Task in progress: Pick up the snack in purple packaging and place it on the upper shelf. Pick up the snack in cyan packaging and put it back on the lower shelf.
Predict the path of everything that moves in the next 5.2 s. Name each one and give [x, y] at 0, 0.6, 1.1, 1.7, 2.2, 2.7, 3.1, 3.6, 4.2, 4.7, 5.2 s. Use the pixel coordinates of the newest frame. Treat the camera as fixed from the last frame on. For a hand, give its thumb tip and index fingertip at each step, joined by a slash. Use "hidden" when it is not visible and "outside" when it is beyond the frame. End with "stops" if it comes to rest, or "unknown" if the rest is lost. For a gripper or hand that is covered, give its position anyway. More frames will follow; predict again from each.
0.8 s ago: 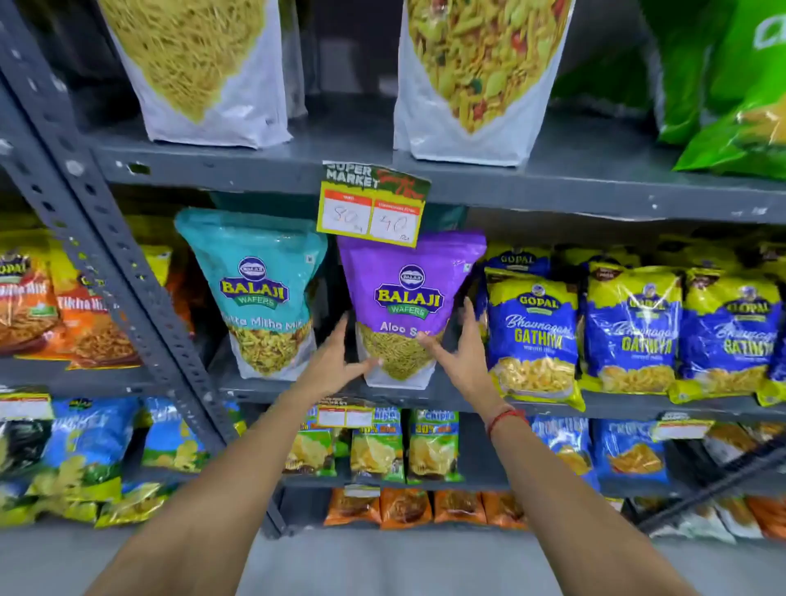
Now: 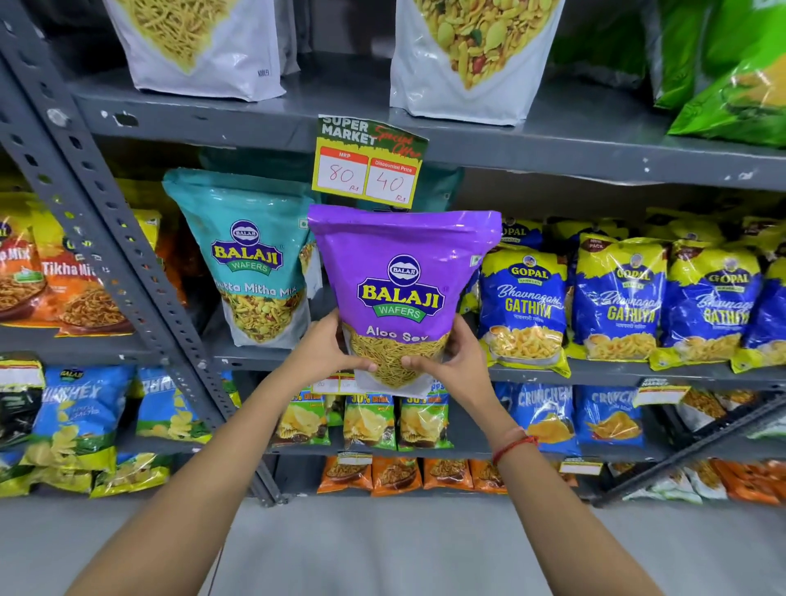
purple Balaji Aloo Sev pouch: [400, 301] outside outside outside outside stops
cyan Balaji Khatta Mitha Mix pouch: [473, 43] [473, 43] [473, 43] [473, 43] [473, 43] outside outside [427, 39] [401, 270] [396, 275] [396, 273]
left hand: [382, 367]/[364, 319] [523, 215]/[510, 119] [701, 19]/outside outside outside [476, 53]/outside [438, 30]/outside [399, 255]/[350, 134] [392, 346]/[358, 278] [387, 338]/[360, 281] [389, 337]/[358, 278]
right hand: [403, 359]/[429, 317] [607, 182]/[704, 103] outside [743, 14]/outside outside outside outside [422, 213]/[474, 144] [399, 334]/[433, 293] [393, 326]/[421, 297] [395, 327]/[425, 294]

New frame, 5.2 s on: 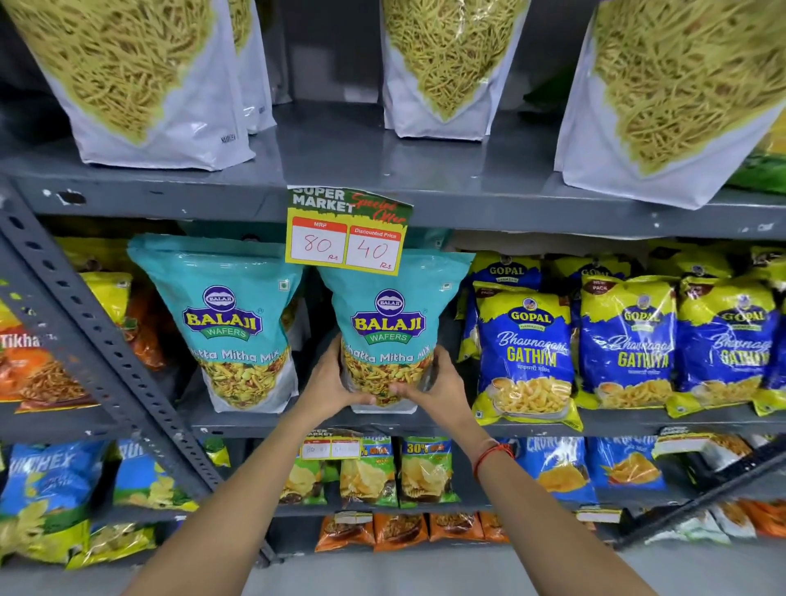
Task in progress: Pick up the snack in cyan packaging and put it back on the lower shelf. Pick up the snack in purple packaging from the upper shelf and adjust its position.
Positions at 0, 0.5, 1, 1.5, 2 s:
purple Balaji Aloo Sev pouch: [682, 74] [682, 74] outside outside outside
cyan Balaji Khatta Mitha Mix pouch: [388, 326] [405, 334] stops
left hand: [383, 399]/[348, 332] [448, 246]/[443, 217] [624, 168]/[581, 76] [565, 152]/[524, 62] [451, 153]/[395, 79]
right hand: [389, 388]/[421, 346] [532, 212]/[570, 179] [666, 126]/outside [611, 94]/outside [458, 116]/[509, 44]

